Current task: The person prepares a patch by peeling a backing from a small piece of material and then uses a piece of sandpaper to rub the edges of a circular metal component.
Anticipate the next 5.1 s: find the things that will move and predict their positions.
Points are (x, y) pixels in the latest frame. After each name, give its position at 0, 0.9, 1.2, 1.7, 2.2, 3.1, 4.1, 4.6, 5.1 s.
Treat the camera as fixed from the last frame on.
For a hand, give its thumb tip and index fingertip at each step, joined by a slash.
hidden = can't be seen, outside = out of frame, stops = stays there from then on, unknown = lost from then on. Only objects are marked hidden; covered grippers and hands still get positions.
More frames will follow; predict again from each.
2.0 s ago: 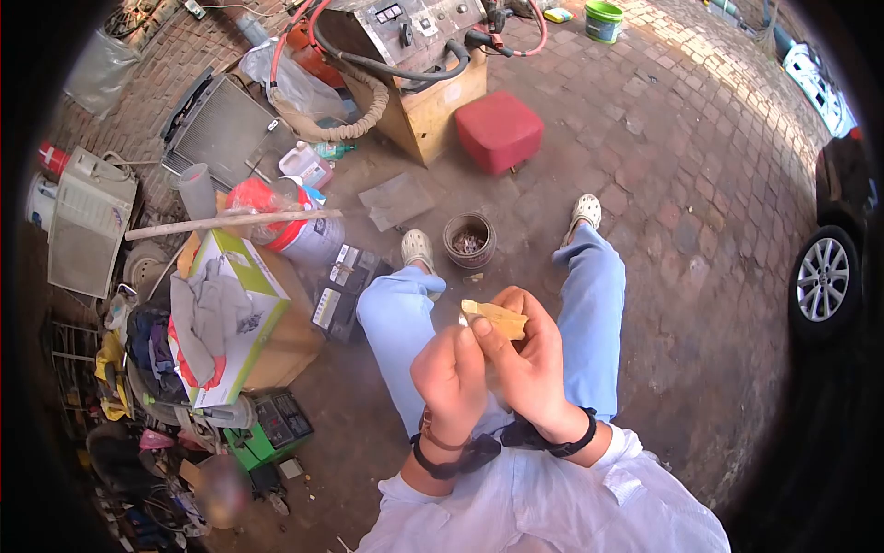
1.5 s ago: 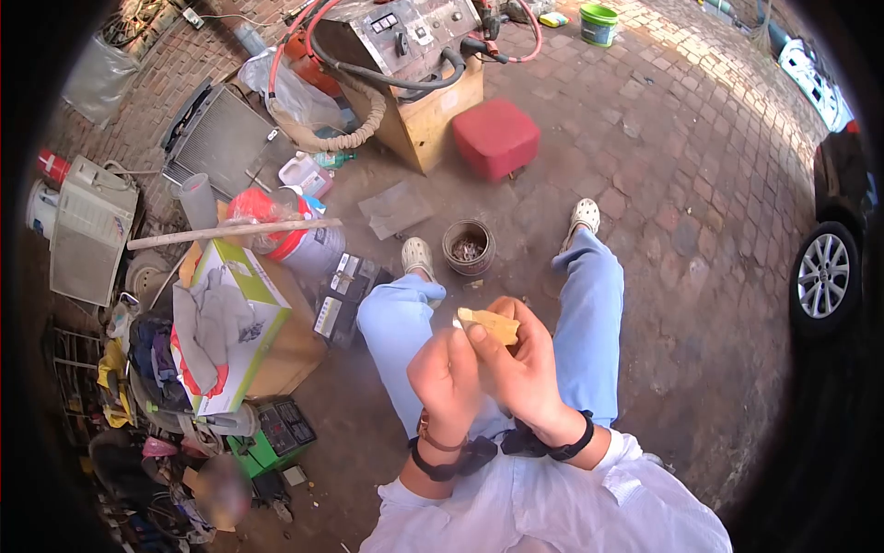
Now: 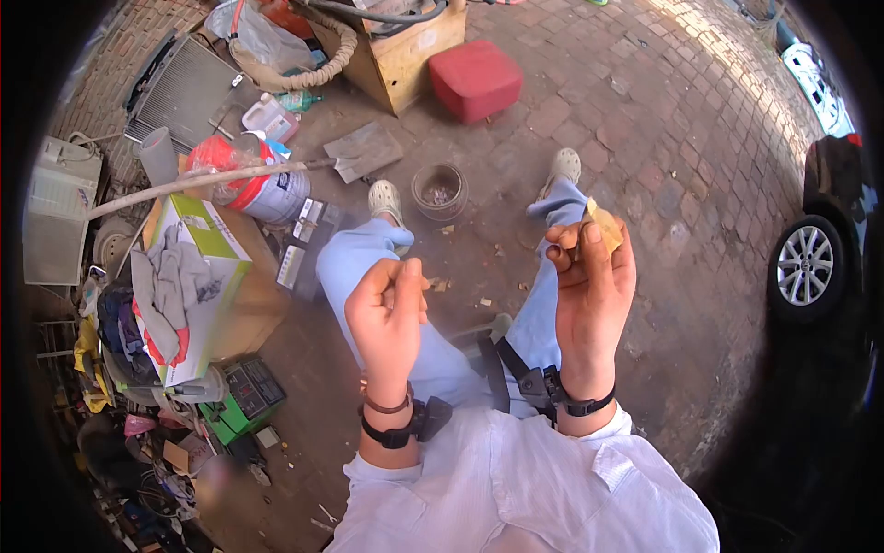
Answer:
folded yellow sandpaper: (604, 227) (553, 132) (546, 145) (553, 145) (536, 147) (525, 272) (517, 254) (505, 246) (544, 234)
small metal ring component: hidden hidden hidden hidden (485, 172) (483, 299) (474, 278) (465, 266) (462, 269)
left hand: (414, 263)/(419, 284) (478, 303)/(470, 309) (482, 317)/(471, 322) (477, 316)/(470, 324) (479, 171)/(486, 178) (472, 316)/(480, 330) (472, 296)/(468, 321) (461, 285)/(455, 311) (450, 284)/(455, 312)
right hand: (600, 226)/(588, 221) (555, 135)/(550, 134) (546, 144)/(545, 149) (550, 142)/(554, 151) (534, 147)/(527, 148) (508, 275)/(517, 276) (496, 254)/(515, 270) (483, 250)/(504, 269) (531, 233)/(530, 241)

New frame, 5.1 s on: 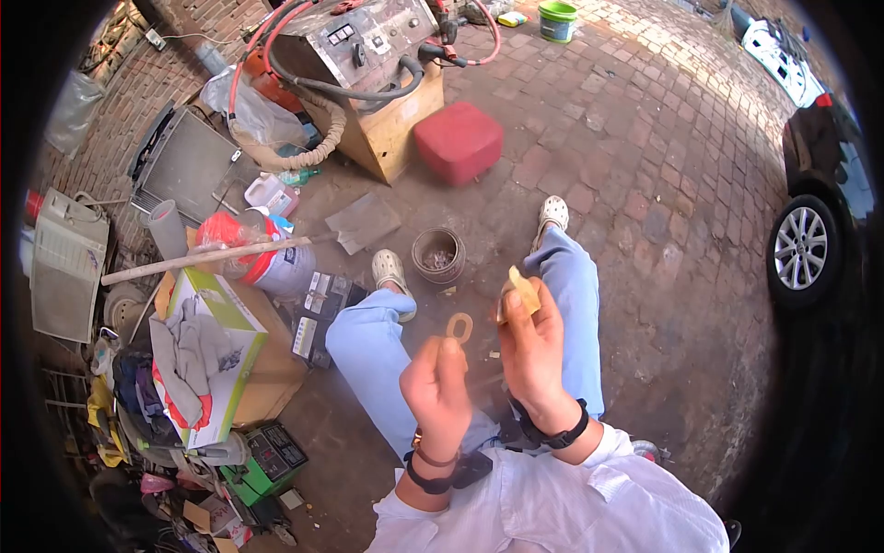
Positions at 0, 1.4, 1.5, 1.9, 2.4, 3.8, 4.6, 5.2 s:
folded yellow sandpaper: (522, 292) (543, 314) (544, 316) (503, 338) (494, 311) (472, 319) stops
small metal ring component: (459, 329) (489, 332) (484, 335) (489, 353) (483, 341) hidden (440, 319) hidden
left hand: (450, 342)/(458, 364) (485, 353)/(482, 352) (481, 365)/(486, 366) (485, 372)/(480, 373) (477, 361)/(480, 359) (461, 340)/(464, 345) (454, 341)/(457, 345) (453, 342)/(456, 343)
right hand: (511, 293)/(511, 299) (536, 323)/(542, 315) (533, 324)/(539, 318) (487, 347)/(515, 349) (488, 338)/(513, 341) (465, 325)/(494, 330) (459, 317)/(482, 322) (458, 311)/(483, 316)

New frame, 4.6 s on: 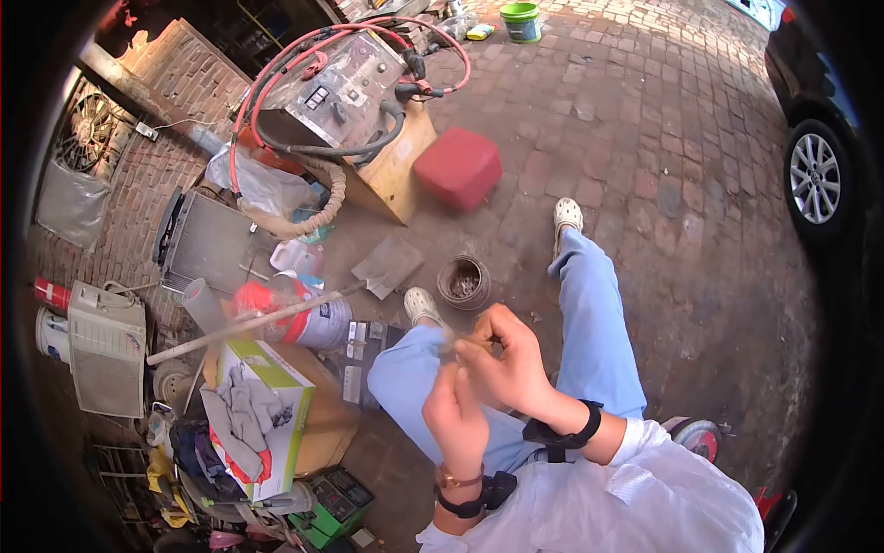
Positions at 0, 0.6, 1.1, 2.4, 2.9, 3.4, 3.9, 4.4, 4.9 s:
folded yellow sandpaper: (472, 343) (473, 346) (471, 342) (471, 340) (470, 357) (501, 299) (477, 342) (467, 344) (466, 341)
small metal ring component: (447, 351) hidden hidden hidden hidden (453, 356) (451, 361) (457, 369) (459, 369)
right hand: (463, 347)/(484, 348) (460, 342)/(484, 342) (460, 343)/(481, 343) (462, 338)/(486, 339) (455, 358)/(479, 356) (490, 304)/(506, 312) (466, 348)/(478, 350) (457, 350)/(477, 354) (455, 349)/(473, 352)

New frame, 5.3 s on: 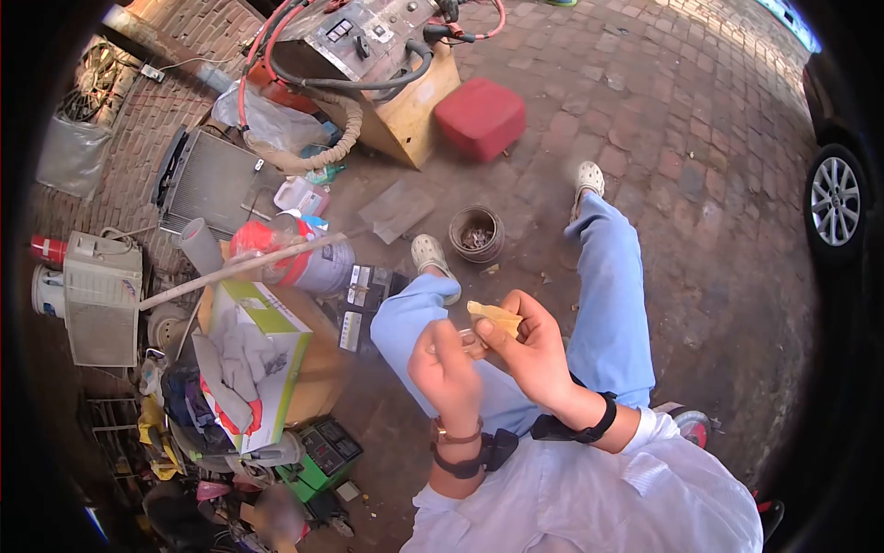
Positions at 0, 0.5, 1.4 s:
folded yellow sandpaper: (496, 318) (502, 325) (498, 342)
left hand: (442, 321)/(458, 342) (437, 324)/(466, 349) (441, 332)/(473, 351)
right hand: (484, 322)/(497, 330) (487, 328)/(496, 331) (481, 344)/(508, 351)

